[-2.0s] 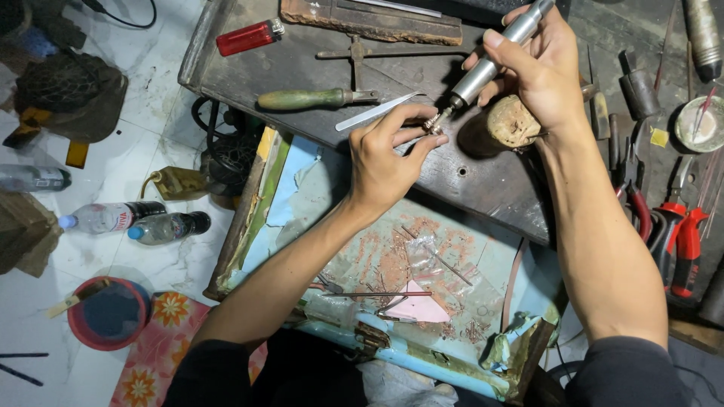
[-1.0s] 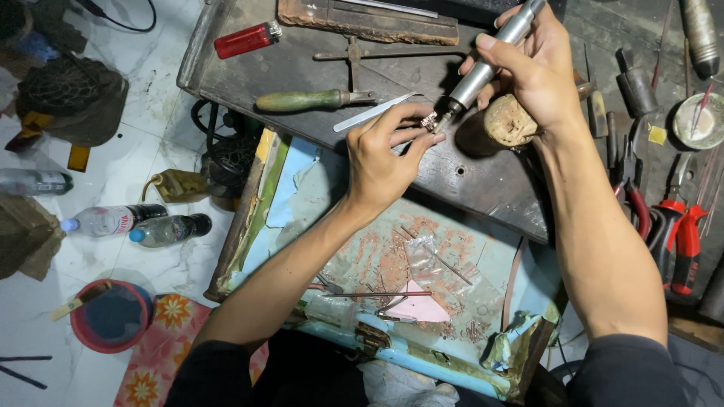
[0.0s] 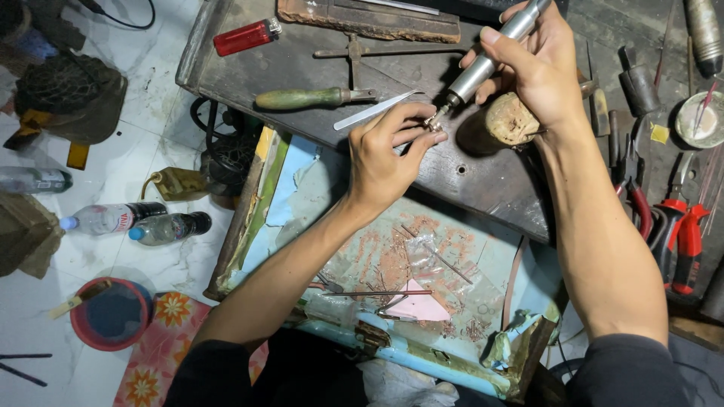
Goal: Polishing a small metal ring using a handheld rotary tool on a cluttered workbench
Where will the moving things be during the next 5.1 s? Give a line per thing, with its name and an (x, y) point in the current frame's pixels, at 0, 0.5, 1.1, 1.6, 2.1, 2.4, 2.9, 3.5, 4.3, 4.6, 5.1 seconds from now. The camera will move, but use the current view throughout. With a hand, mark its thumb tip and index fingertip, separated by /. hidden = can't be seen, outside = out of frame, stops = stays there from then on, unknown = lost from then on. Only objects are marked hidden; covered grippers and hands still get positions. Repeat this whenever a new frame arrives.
silver handheld rotary tool: (489, 58) (490, 62) (493, 58) (495, 55) (503, 57) (501, 59) (511, 56) (579, 30) (573, 28) stops
small metal ring: (432, 123) (433, 121) (430, 121) (441, 130) (452, 136) (437, 137) (431, 141) (431, 141) (431, 141) (427, 140) (543, 166)
left hand: (445, 136)/(431, 115) (444, 136)/(431, 114) (445, 135)/(439, 94) (446, 145)/(438, 140) (447, 150)/(448, 149) (440, 148)/(434, 146) (426, 195)/(426, 183) (512, 199)/(511, 177) (472, 179)/(471, 177) (435, 156)/(431, 152) (546, 188)/(550, 179)
right hand: (481, 35)/(507, 20) (483, 35)/(505, 24) (497, 24)/(511, 18) (497, 23)/(502, 14) (505, 23)/(511, 16) (505, 23)/(511, 15) (520, 8)/(520, 18) outside/(626, 16) (587, 6)/(568, 9) (589, 7)/(546, 16) (594, 1)/(546, 13)

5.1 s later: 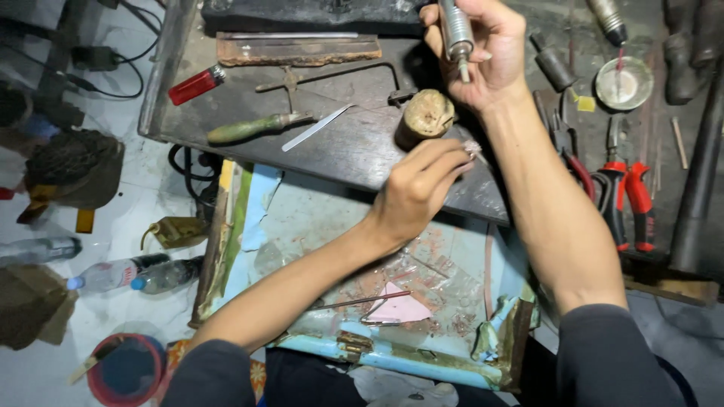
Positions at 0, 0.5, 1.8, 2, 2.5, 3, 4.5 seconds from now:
silver handheld rotary tool: (455, 28) (414, 47) (403, 44) stops
small ornate metal ring: hidden (358, 103) (365, 112) (365, 110) (363, 111) (364, 116) (367, 124)
left hand: (466, 167)/(468, 159) (366, 119)/(356, 91) (370, 126)/(372, 98) (370, 126)/(371, 100) (371, 125)/(371, 99) (377, 131)/(367, 110) (392, 140)/(370, 115)
right hand: (464, 0)/(429, 18) (417, 16)/(415, 26) (394, 31)/(408, 14) stops

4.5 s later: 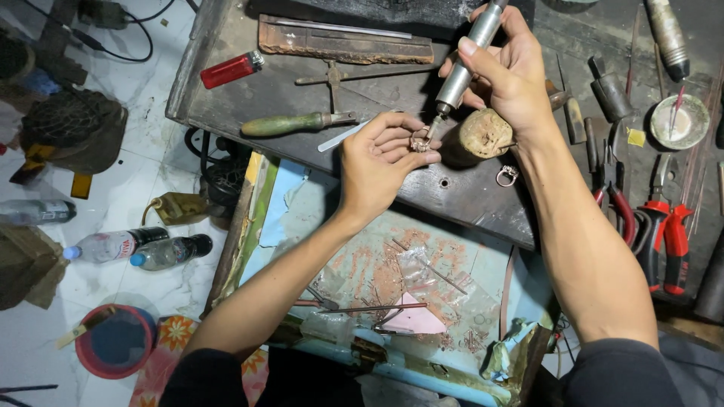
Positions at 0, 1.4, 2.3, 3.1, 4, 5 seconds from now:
left hand: (440, 158)/(421, 129) (439, 157)/(422, 128) (432, 149)/(421, 117) (416, 134)/(420, 113) (420, 136)/(423, 115) (421, 139)/(426, 121)

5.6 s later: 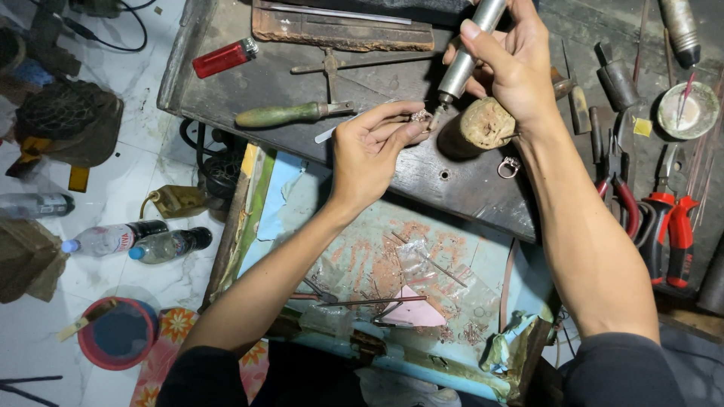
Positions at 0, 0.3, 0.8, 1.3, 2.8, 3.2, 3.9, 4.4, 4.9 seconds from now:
small ornate metal ring: (421, 118) (422, 119) (414, 113) (418, 122) (419, 133) (419, 133) (422, 133) (424, 131) (422, 127)
left hand: (419, 127)/(422, 109) (420, 128)/(422, 108) (420, 127)/(415, 83) (435, 141)/(420, 96) (439, 151)/(404, 135) (440, 151)/(407, 135) (436, 148)/(416, 132) (434, 147)/(426, 120) (431, 143)/(426, 112)

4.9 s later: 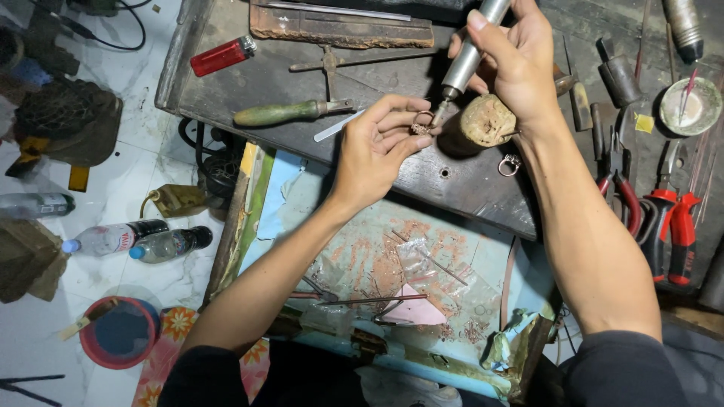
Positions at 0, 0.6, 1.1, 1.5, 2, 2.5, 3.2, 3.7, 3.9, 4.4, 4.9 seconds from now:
left hand: (431, 141)/(426, 109) (424, 130)/(430, 95) (436, 141)/(420, 121) (434, 139)/(419, 123) (434, 139)/(418, 125) (434, 139)/(417, 127) (433, 140)/(420, 126) (438, 144)/(427, 122) (436, 145)/(427, 121) (432, 137)/(420, 120) (431, 140)/(424, 125)
right hand: (473, 16)/(485, 12) (472, 16)/(487, 15) (462, 25)/(478, 11) (459, 27)/(479, 14) (459, 27)/(483, 11) (460, 28)/(481, 13) (461, 25)/(481, 16) stops

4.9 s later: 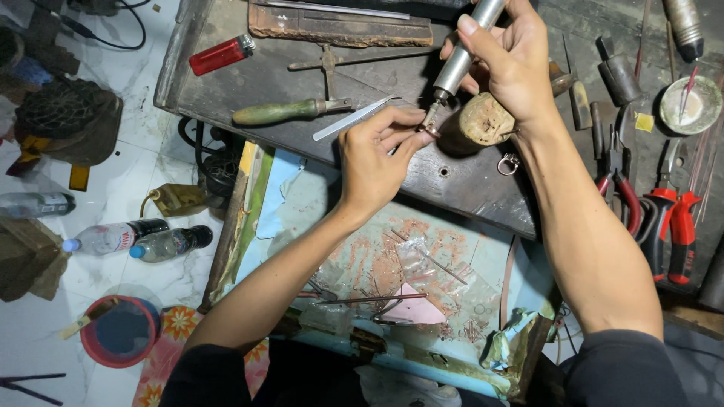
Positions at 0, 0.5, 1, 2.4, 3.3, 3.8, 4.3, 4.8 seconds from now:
small ornate metal ring: (429, 129) (420, 115) (422, 114) (425, 118) (421, 114) (420, 114) (421, 115) (424, 119)
left hand: (430, 138)/(423, 123) (421, 119)/(420, 110) (419, 122)/(416, 119) (421, 124)/(415, 125) stops

